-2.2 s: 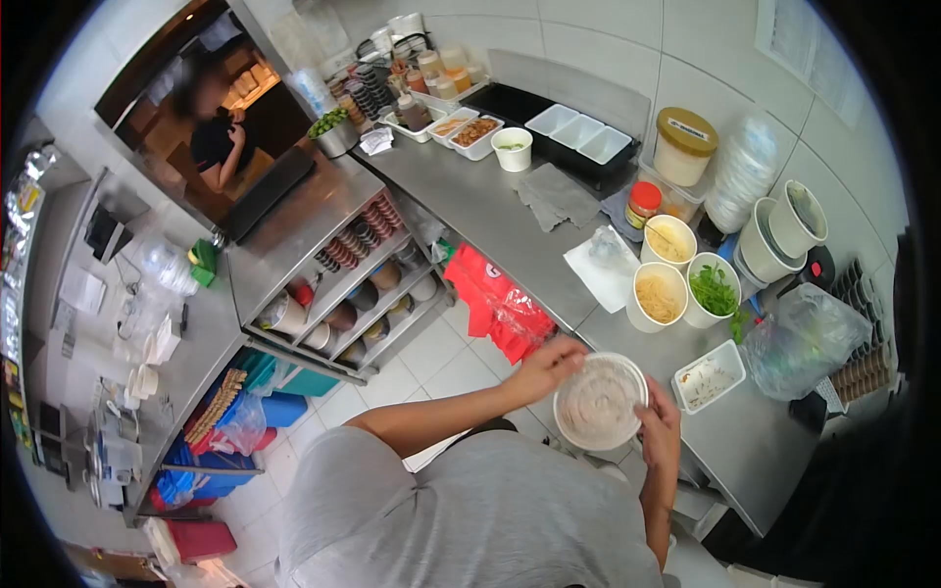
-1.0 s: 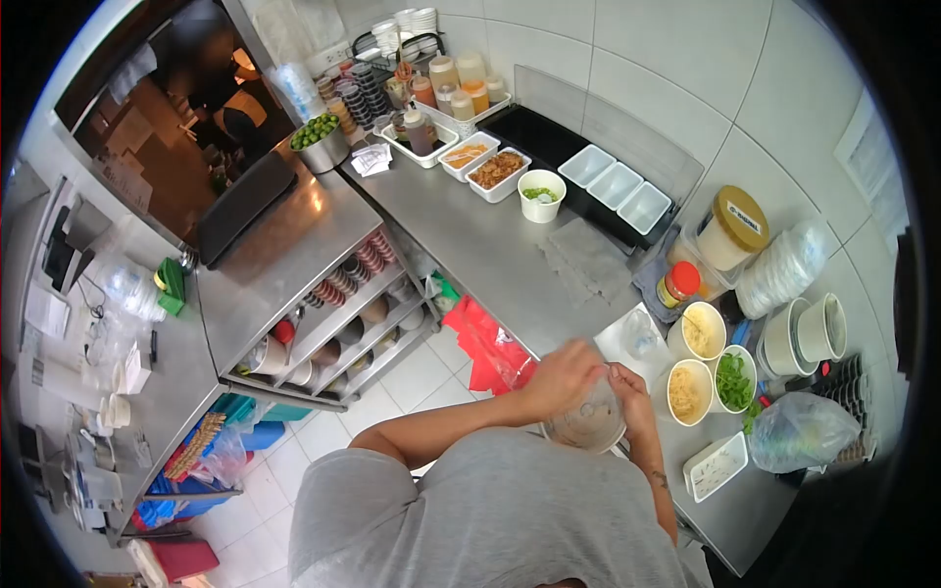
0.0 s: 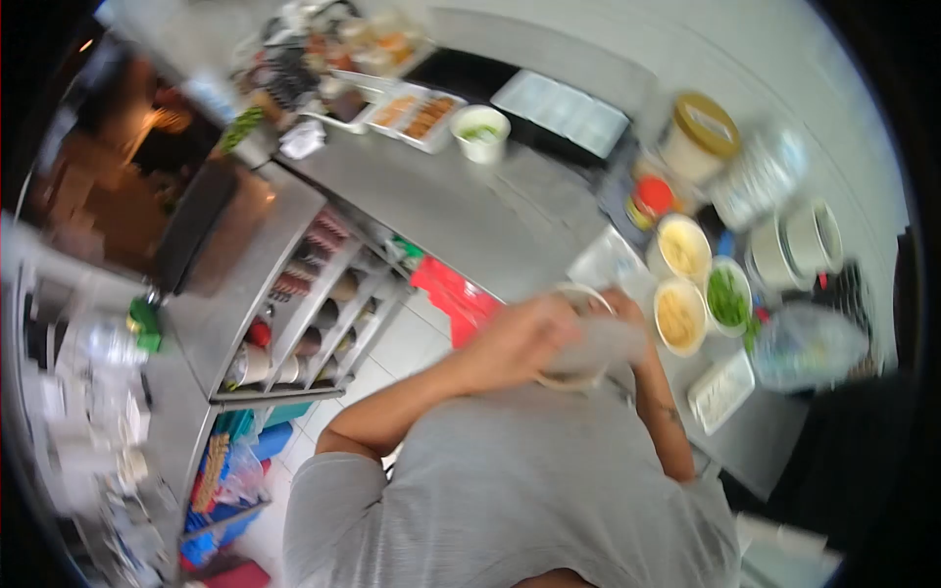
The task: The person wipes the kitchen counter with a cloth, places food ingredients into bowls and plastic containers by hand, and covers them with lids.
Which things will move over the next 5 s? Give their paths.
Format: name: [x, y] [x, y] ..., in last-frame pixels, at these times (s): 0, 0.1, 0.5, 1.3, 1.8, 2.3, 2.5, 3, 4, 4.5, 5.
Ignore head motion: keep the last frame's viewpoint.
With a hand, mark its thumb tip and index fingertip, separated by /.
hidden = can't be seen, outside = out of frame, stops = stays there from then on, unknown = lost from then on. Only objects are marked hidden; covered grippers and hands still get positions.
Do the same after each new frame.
white paper food bowl: [573, 341] [558, 340] [549, 323] [540, 321] [530, 321] [514, 300] [496, 305] [414, 306] [334, 302] [519, 394] [690, 473]
clear round plastic lid: [595, 341] [556, 279] [497, 237] [488, 239] stops
large golden fritter: hidden [570, 334] [570, 334] [562, 331] [551, 332] [483, 276] [434, 295] [324, 288] [211, 230] [204, 253] hidden
left hand: [572, 338]/[563, 327] [520, 270]/[505, 263] [506, 254]/[513, 241] [537, 310]/[544, 297] [546, 349]/[560, 334] [493, 269]/[485, 259] [476, 284]/[466, 273] [358, 262]/[360, 263] [213, 210]/[209, 216] [386, 206]/[384, 207] [466, 220]/[455, 205]
right hand: [593, 307]/[589, 303] [592, 303]/[588, 297] [594, 300]/[591, 286] [581, 304]/[573, 297] [576, 309]/[566, 287] [552, 301]/[546, 275] [522, 309]/[518, 277] [431, 309]/[429, 275] [340, 309]/[345, 277] [536, 443]/[562, 411] [691, 515]/[714, 499]

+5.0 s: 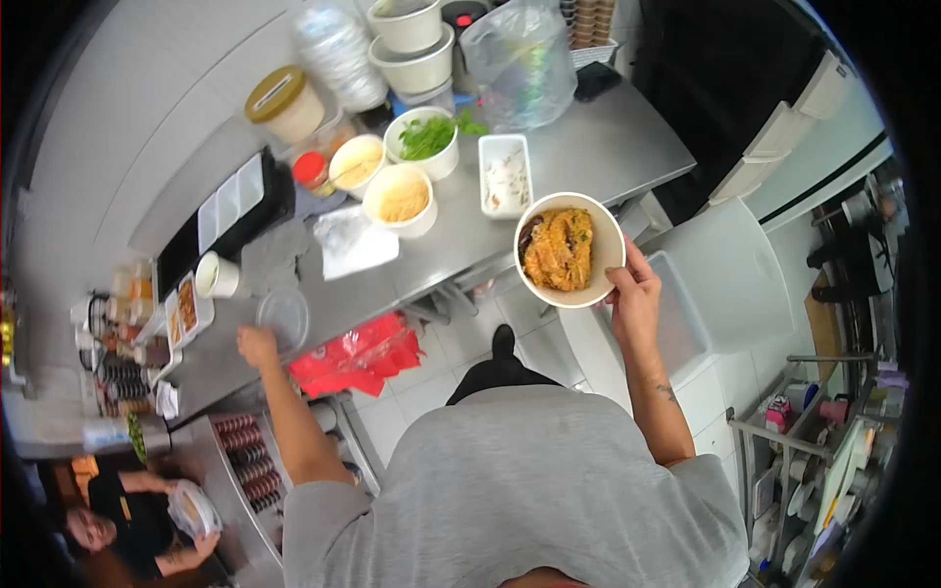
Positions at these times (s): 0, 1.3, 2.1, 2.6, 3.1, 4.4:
white paper food bowl: [569, 250] [624, 134] stops
clear round plastic lid: [282, 319] [330, 253] [551, 141] stops
white plastic chair: [684, 301] [684, 301] [709, 302] [738, 265] hidden [734, 263]
left hand: [260, 330]/[247, 331] [278, 253]/[278, 258] [552, 106]/[542, 94] [595, 291]/[597, 269] [470, 450]/[459, 432] [314, 245]/[312, 231]
right hand: [611, 270]/[614, 233] [678, 138]/[665, 133] [773, 275]/[777, 273] [703, 258]/[700, 259] [511, 348]/[488, 355] [492, 226]/[471, 220]

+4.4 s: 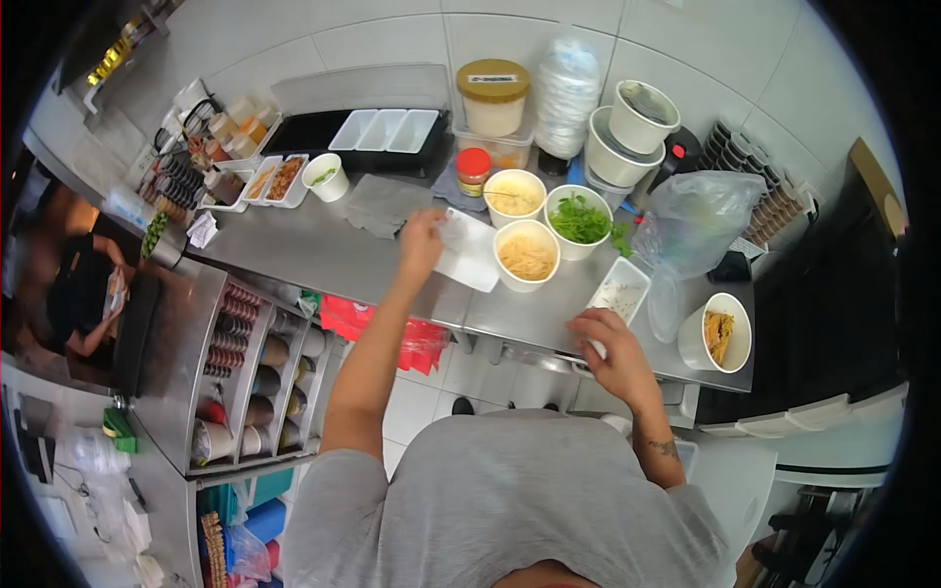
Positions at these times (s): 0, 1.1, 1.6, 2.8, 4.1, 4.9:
small clear plastic sheet: [453, 235] [555, 287] [631, 296] [612, 287] stops
left hand: [433, 230]/[441, 218] [547, 302]/[554, 271] [618, 330]/[633, 295] [583, 39]/[573, 35] [431, 306]/[433, 284] [393, 501]/[392, 492]
right hand: [585, 343]/[575, 327] [577, 272]/[576, 241] [639, 299]/[647, 277] [662, 313]/[665, 298] [739, 237]/[763, 225] [384, 488]/[371, 476]

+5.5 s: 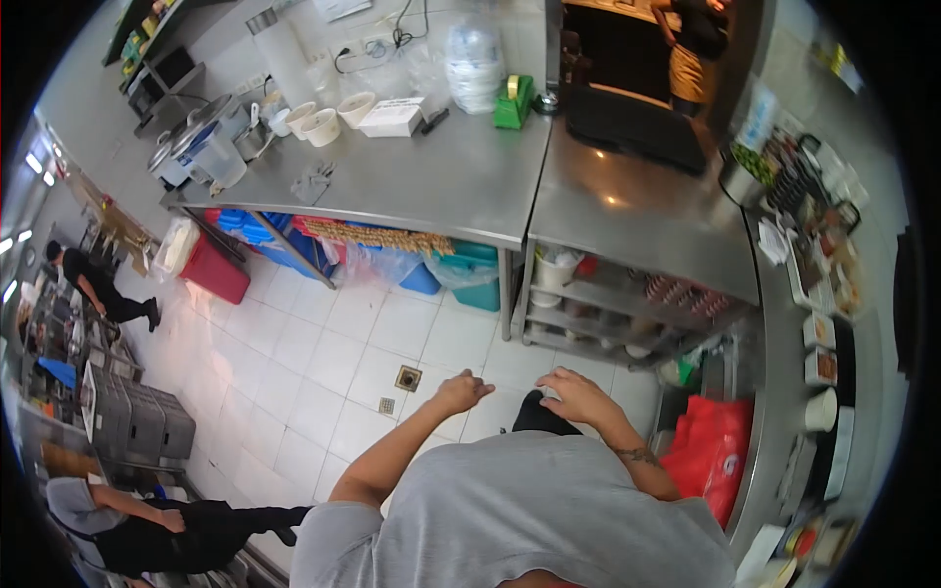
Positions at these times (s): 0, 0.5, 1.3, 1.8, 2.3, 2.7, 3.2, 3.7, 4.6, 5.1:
small clear plastic bag: hidden hidden hidden [649, 435] outside outside hidden hidden hidden hidden
left hand: [493, 388]/[481, 390] [466, 109]/[461, 114] outside [678, 422]/[673, 434] outside outside unknown
right hand: [547, 403]/[542, 386] [548, 273]/[544, 268] [552, 295]/[557, 289] [544, 517]/[596, 530] outside outside unknown

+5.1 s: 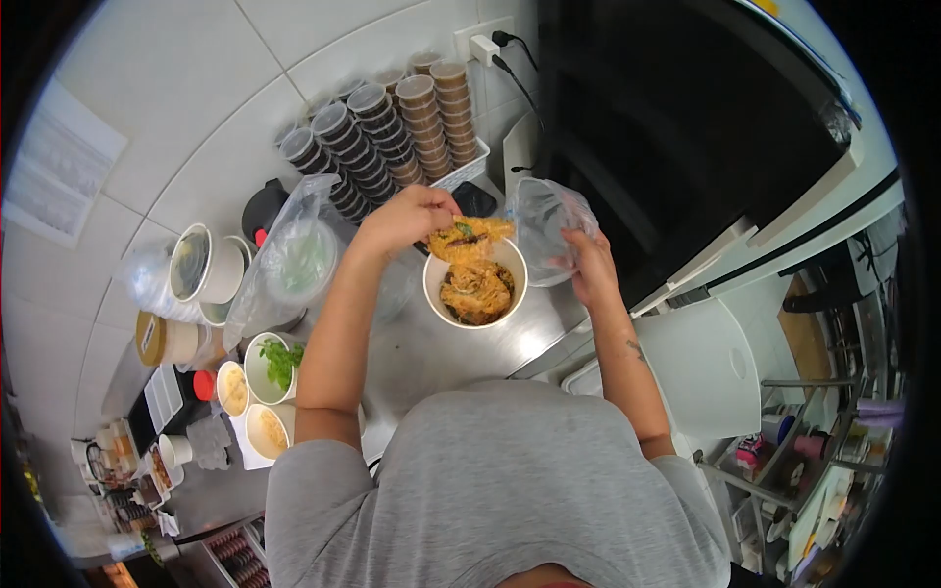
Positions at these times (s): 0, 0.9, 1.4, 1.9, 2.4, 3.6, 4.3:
herb-flecked fritter: [469, 237] [523, 243] hidden hidden hidden hidden [557, 254]
golden battered fritter: [475, 288] [475, 288] [472, 268] [481, 281] [478, 279] [459, 277] [461, 285]
small clear plastic bag: [548, 229] [533, 203] [511, 210] [512, 208] [521, 215] [526, 238] [521, 232]
left hand: [449, 221]/[457, 223] [472, 254]/[481, 250] [456, 244]/[456, 236] [462, 275]/[474, 263] [461, 267]/[486, 256] [439, 270]/[440, 260] [442, 286]/[443, 273]
right hand: [567, 229]/[564, 208] [554, 205]/[555, 164] [517, 233]/[527, 176] [517, 230]/[521, 173] [510, 249]/[500, 187] [510, 251]/[518, 195] [502, 256]/[505, 199]

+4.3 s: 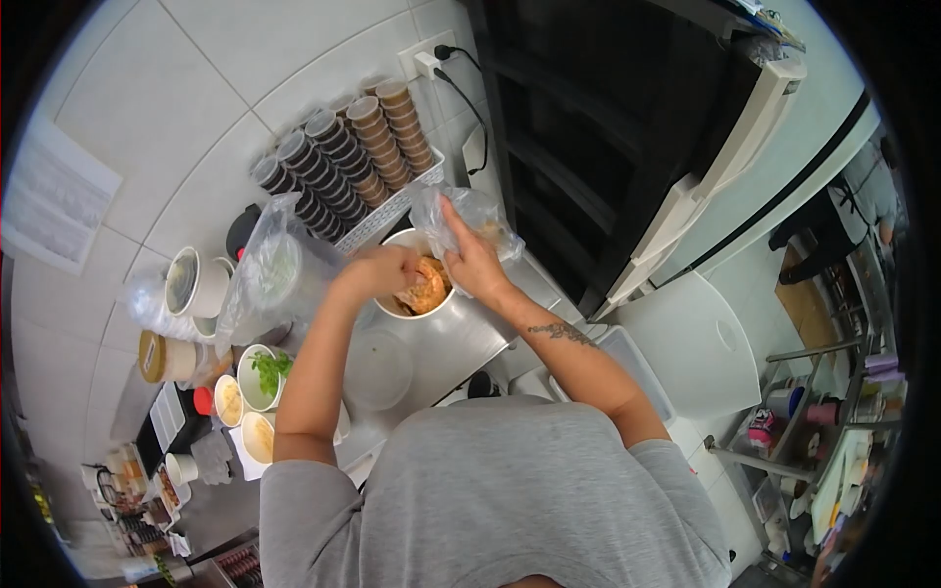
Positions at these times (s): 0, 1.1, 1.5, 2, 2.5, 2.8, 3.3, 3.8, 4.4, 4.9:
herb-flecked fritter: [491, 235] hidden hidden hidden hidden hidden hidden [508, 247] [496, 254] [485, 259]
golden battered fritter: [421, 282] [415, 267] [405, 262] [395, 255] [385, 252] [408, 251] [453, 250] [505, 250] [494, 253] [485, 256]
fried spring roll: [431, 290] [431, 290] [431, 290] [431, 290] [431, 290] [431, 290] [431, 290] [419, 283] [450, 279] [495, 273]
small clear plastic bag: [468, 225] [454, 223] [456, 228] [455, 227] [459, 226] [490, 216] [468, 225] [471, 228] [471, 224] [470, 216]
left hand: [404, 285]/[405, 273] [409, 267]/[407, 253] [387, 256]/[387, 244] [379, 248]/[381, 237] [370, 238]/[375, 230] [441, 188]/[444, 186] [479, 209]/[480, 202] [402, 282]/[402, 274] [467, 192]/[467, 195] [453, 220]/[414, 166]
right hand: [454, 249]/[447, 195] [458, 228]/[458, 179] [461, 229]/[461, 182] [463, 227]/[458, 191] [460, 230]/[456, 190] [444, 214]/[443, 173] [461, 196]/[450, 156] [429, 215]/[428, 175] [418, 189]/[410, 176] [471, 162]/[453, 172]

